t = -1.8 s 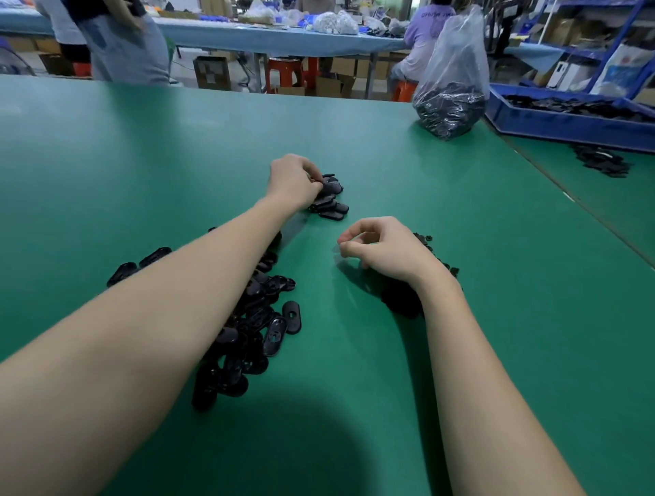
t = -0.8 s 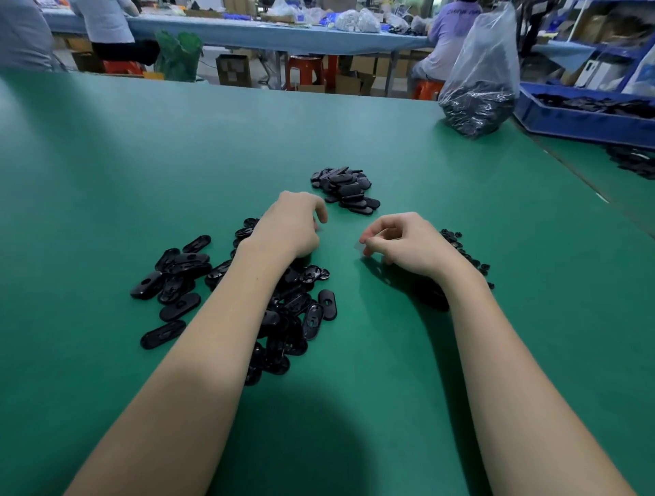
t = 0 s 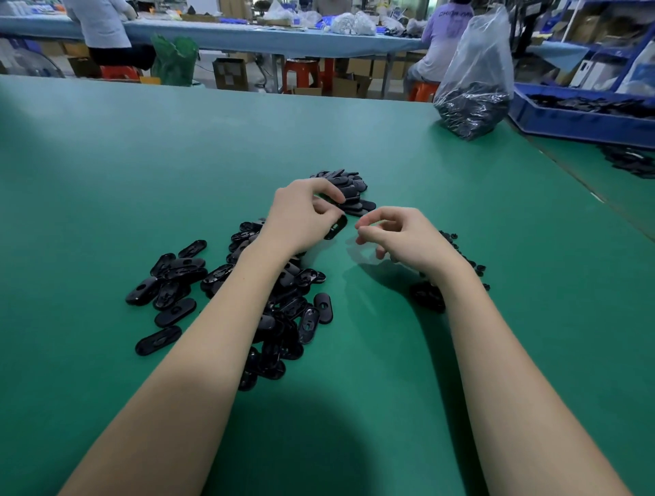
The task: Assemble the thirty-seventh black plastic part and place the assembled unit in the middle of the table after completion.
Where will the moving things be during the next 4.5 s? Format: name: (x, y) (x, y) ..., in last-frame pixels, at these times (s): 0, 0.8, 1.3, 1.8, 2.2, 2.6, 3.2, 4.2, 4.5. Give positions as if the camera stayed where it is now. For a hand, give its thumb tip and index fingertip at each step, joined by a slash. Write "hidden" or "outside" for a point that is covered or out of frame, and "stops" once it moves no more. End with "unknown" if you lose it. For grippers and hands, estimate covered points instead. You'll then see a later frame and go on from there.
black oval plastic part: (336, 226) (371, 234) (369, 240) (364, 228) (365, 225) (365, 222) (363, 224) (360, 217) (361, 217)
left hand: (334, 210)/(344, 201) (364, 232)/(366, 227) (349, 246)/(364, 234) (359, 238)/(365, 229) (365, 230)/(366, 216) (360, 228)/(365, 213) stops
right hand: (361, 229)/(359, 228) (381, 240)/(385, 233) (425, 271)/(411, 263) (382, 235)/(383, 232) (371, 232)/(374, 234) (372, 226)/(374, 228) (363, 220)/(376, 221) stops

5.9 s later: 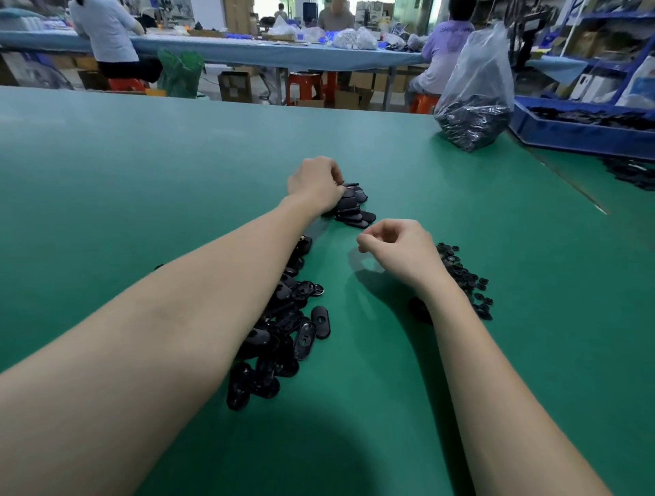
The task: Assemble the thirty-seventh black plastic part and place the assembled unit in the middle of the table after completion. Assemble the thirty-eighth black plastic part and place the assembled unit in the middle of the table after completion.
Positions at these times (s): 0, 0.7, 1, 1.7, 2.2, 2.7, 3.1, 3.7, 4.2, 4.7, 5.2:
small black plastic insert: hidden hidden hidden hidden (423, 274) (402, 243) (381, 231) hidden hidden hidden hidden
left hand: (344, 184)/(343, 180) (305, 236)/(320, 231) (297, 227)/(319, 223) (357, 231)/(369, 221) (361, 236)/(368, 225) (354, 237)/(364, 226) (353, 237)/(365, 225) (363, 237)/(371, 223) (359, 231)/(371, 222) (369, 238)/(371, 231) (369, 239)/(374, 230)
right hand: (363, 237)/(361, 244) (355, 244)/(354, 250) (362, 241)/(361, 248) (426, 256)/(421, 258) (427, 273)/(425, 271) (407, 244)/(398, 243) (385, 234)/(381, 232) (378, 235)/(383, 234) (371, 226)/(386, 233) (378, 237)/(382, 238) (378, 236)/(385, 239)

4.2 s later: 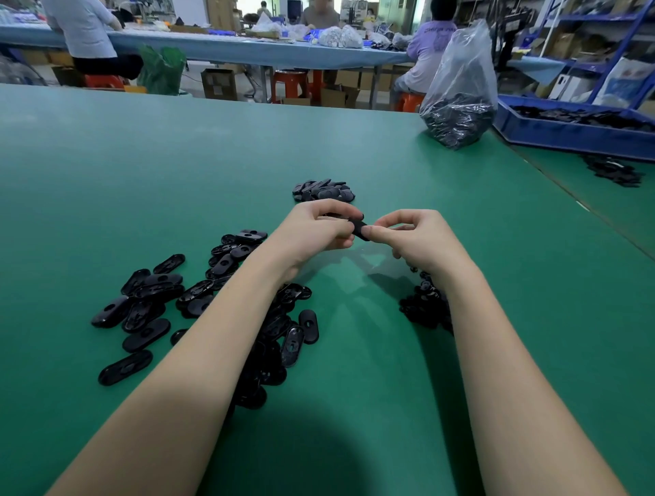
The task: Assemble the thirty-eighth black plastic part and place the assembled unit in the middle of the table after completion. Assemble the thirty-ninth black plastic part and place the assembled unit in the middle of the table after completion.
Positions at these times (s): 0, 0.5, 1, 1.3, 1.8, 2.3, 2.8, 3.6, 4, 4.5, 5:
black oval plastic part: (358, 228) (355, 229) (357, 229) (353, 228) (337, 200) (333, 203) (333, 203) hidden hidden hidden hidden
small black plastic insert: hidden hidden hidden hidden hidden hidden hidden hidden (411, 266) (383, 236) (373, 241)
left hand: (346, 231)/(358, 221) (356, 237)/(358, 230) (356, 239)/(361, 229) (353, 237)/(355, 226) (338, 203)/(336, 192) (312, 210)/(315, 213) (294, 242)/(299, 236) (350, 241)/(364, 230) (353, 246)/(363, 228) (346, 238)/(372, 229) (351, 236)/(357, 224)
right hand: (358, 225)/(374, 232) (365, 236)/(369, 237) (365, 236)/(373, 238) (362, 233)/(369, 235) (364, 235)/(368, 239) (358, 248)/(361, 252) (363, 249)/(365, 254) (429, 253)/(414, 250) (416, 265)/(413, 263) (387, 240)/(384, 236) (377, 240)/(373, 238)

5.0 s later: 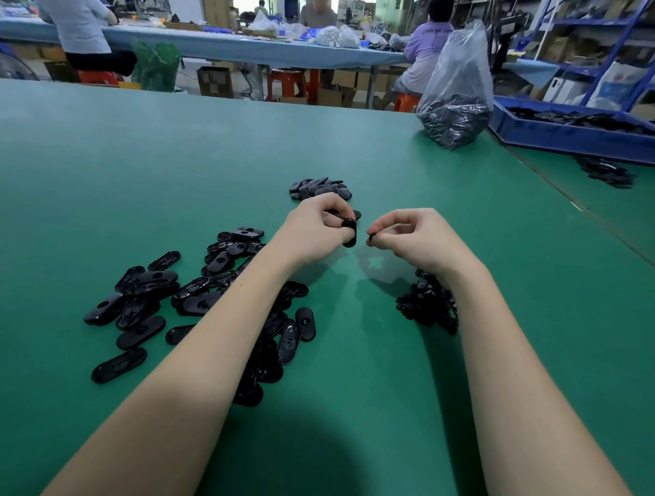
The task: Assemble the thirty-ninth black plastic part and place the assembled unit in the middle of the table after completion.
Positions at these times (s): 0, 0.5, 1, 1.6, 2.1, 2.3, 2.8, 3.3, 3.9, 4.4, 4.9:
black oval plastic part: (349, 232) (360, 228) (362, 230) (357, 227) (356, 225) (354, 226) (356, 228) (355, 230) (346, 232) (329, 196) (324, 205)
left hand: (348, 234)/(354, 221) (347, 236)/(355, 218) (356, 241)/(358, 220) (350, 233)/(357, 220) (354, 237)/(356, 223) (353, 238)/(355, 225) (354, 241)/(357, 227) (355, 241)/(357, 231) (345, 236)/(344, 227) (322, 188)/(322, 185) (302, 206)/(301, 214)
right hand: (374, 238)/(370, 236) (376, 228)/(377, 228) (370, 235)/(371, 232) (357, 229)/(370, 232) (364, 236)/(371, 234) (361, 235)/(368, 236) (364, 236)/(372, 237) (361, 237)/(371, 239) (364, 230)/(370, 228) (367, 222)/(370, 226) (365, 220)/(365, 228)

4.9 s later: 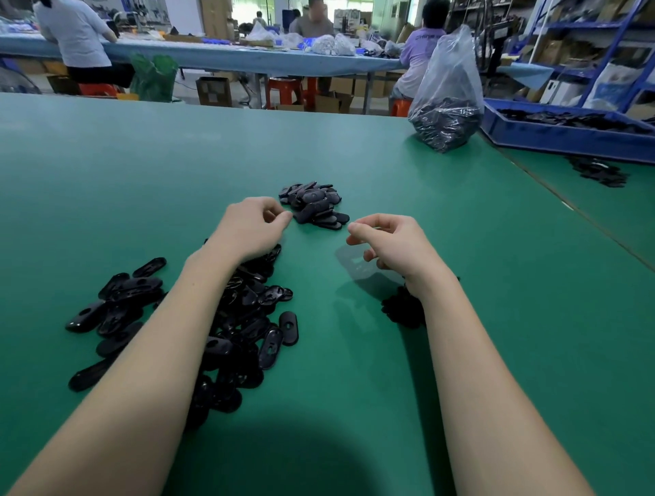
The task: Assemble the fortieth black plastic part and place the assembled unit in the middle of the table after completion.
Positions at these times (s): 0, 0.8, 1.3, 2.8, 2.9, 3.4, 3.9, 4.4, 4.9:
black oval plastic part: hidden (322, 234) (337, 247) (346, 243) stops
left hand: (289, 211)/(288, 220) (311, 220)/(332, 214) (325, 235)/(344, 234) (334, 242)/(337, 236) stops
right hand: (350, 224)/(350, 231) (403, 229)/(381, 230) (416, 253)/(396, 253) (373, 248)/(368, 247) (370, 249)/(369, 247) (363, 242)/(359, 238) (355, 238)/(357, 240) (356, 238)/(359, 239) (350, 238)/(357, 235)

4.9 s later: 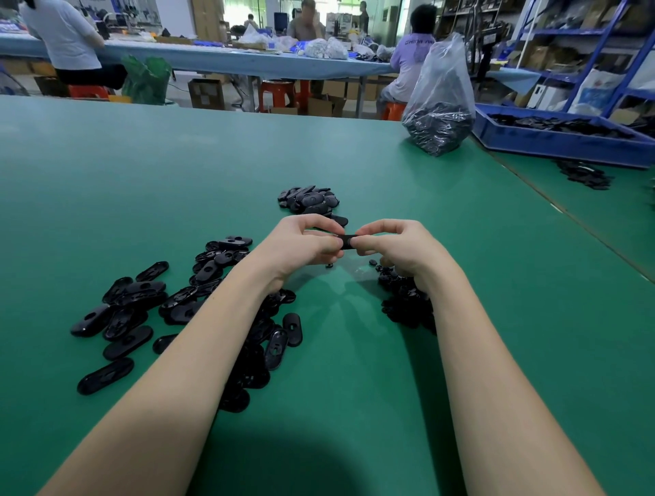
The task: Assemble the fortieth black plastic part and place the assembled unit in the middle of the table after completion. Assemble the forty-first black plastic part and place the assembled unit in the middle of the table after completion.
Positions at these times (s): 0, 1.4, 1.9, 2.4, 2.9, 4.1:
black oval plastic part: (346, 241) (339, 238) (322, 240) (312, 210) (314, 204) hidden
left hand: (336, 246)/(341, 236) (339, 247)/(343, 239) (320, 252)/(327, 237) (314, 211)/(308, 202) (308, 210)/(310, 207) (327, 236)/(330, 244)
right hand: (350, 240)/(356, 237) (345, 243)/(354, 244) (332, 240)/(336, 241) (356, 268)/(355, 263) (360, 264)/(353, 260) (335, 250)/(334, 244)

